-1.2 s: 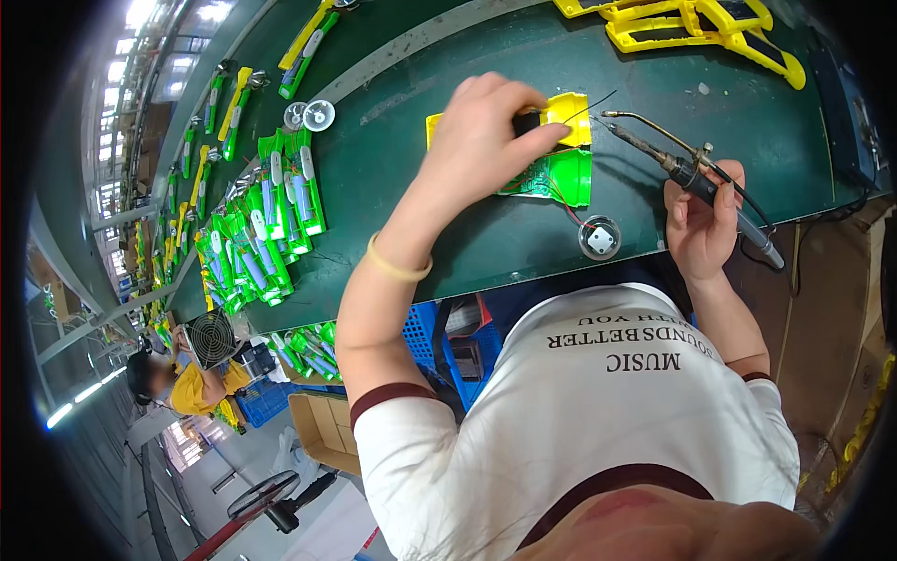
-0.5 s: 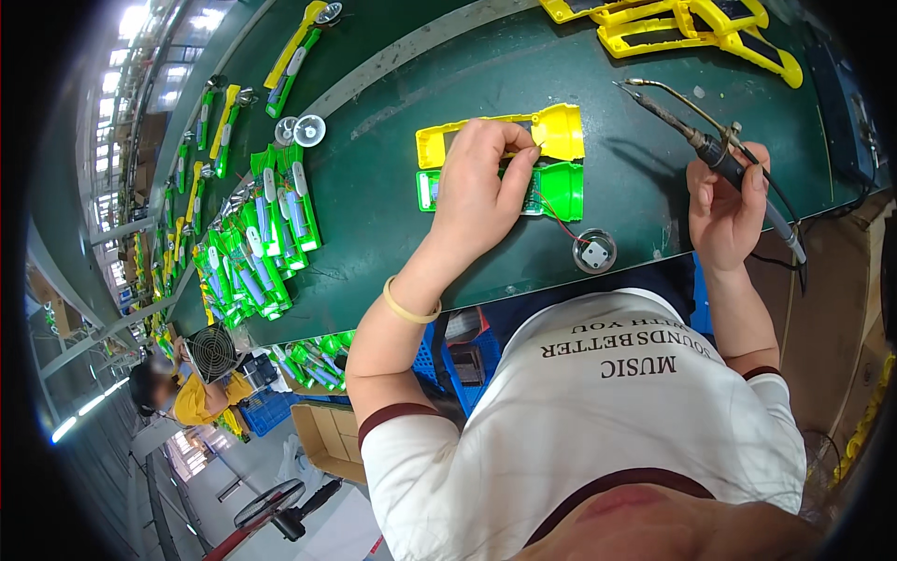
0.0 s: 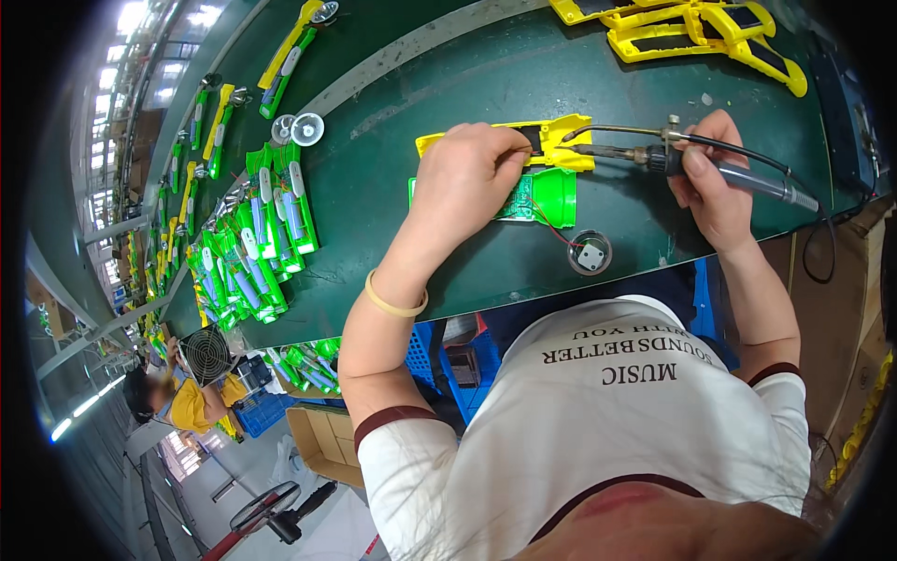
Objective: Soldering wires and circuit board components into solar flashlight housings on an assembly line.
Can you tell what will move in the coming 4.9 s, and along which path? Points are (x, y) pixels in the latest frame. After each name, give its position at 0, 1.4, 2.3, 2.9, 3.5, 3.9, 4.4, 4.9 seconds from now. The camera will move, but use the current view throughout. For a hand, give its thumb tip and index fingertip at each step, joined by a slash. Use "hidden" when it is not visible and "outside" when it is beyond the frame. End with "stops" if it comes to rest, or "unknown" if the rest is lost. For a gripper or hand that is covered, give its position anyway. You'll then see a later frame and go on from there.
soldering iron with solder feed tube: (673, 160) (681, 107) (652, 84) (648, 89) (664, 63) (670, 83) (611, 142) (666, 110)
yellow housing half with solar panel: (513, 142) (513, 142) (513, 142) (513, 142) (558, 141) (544, 138) (544, 138) (551, 132)
thin black wire: (540, 151) (566, 136) (583, 133) (594, 132) (579, 117) hidden hidden hidden
left hand: (516, 154)/(517, 145) (539, 150)/(536, 144) (544, 149)/(542, 140) (559, 150)/(553, 138) (567, 122)/(543, 99) (512, 138)/(511, 128) (486, 144)/(486, 142) (488, 140)/(487, 137)
right hand: (692, 152)/(694, 146) (686, 92)/(689, 89) (668, 79)/(652, 66) (657, 78)/(639, 67) (687, 57)/(664, 58) (682, 83)/(680, 83) (601, 149)/(622, 131) (689, 96)/(676, 98)

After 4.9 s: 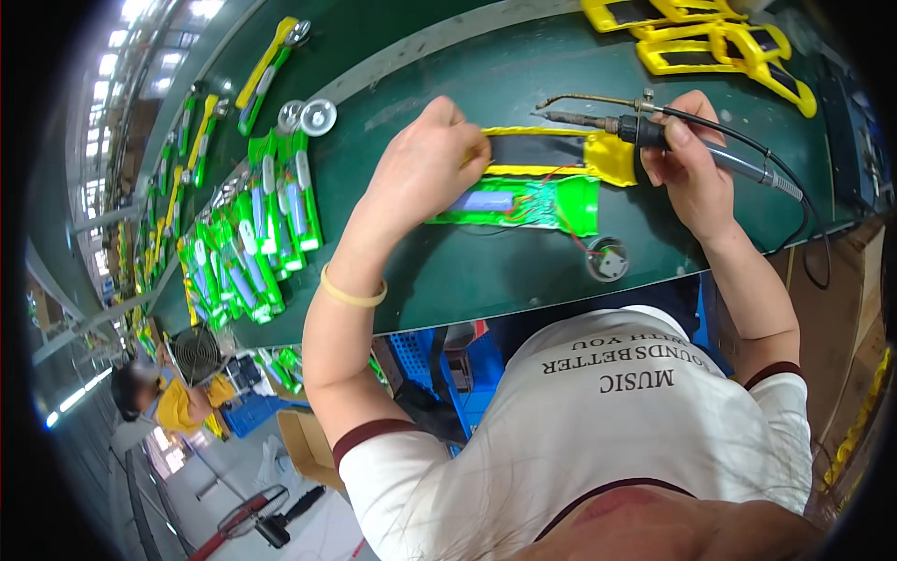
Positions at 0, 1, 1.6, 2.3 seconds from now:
soldering iron with solder feed tube: (653, 135) hidden (760, 107) (774, 162)
yellow housing half with solar panel: (540, 151) (544, 151) (493, 109) (390, 0)
green housing half with battery and circuit board: (512, 203) (512, 203) (494, 139) (390, 22)
yellow housing half with solar panel: hidden (807, 66) (681, 103) (656, 159)
left hand: (478, 157)/(478, 154) (483, 146)/(483, 119) (442, 160)/(455, 110) outside

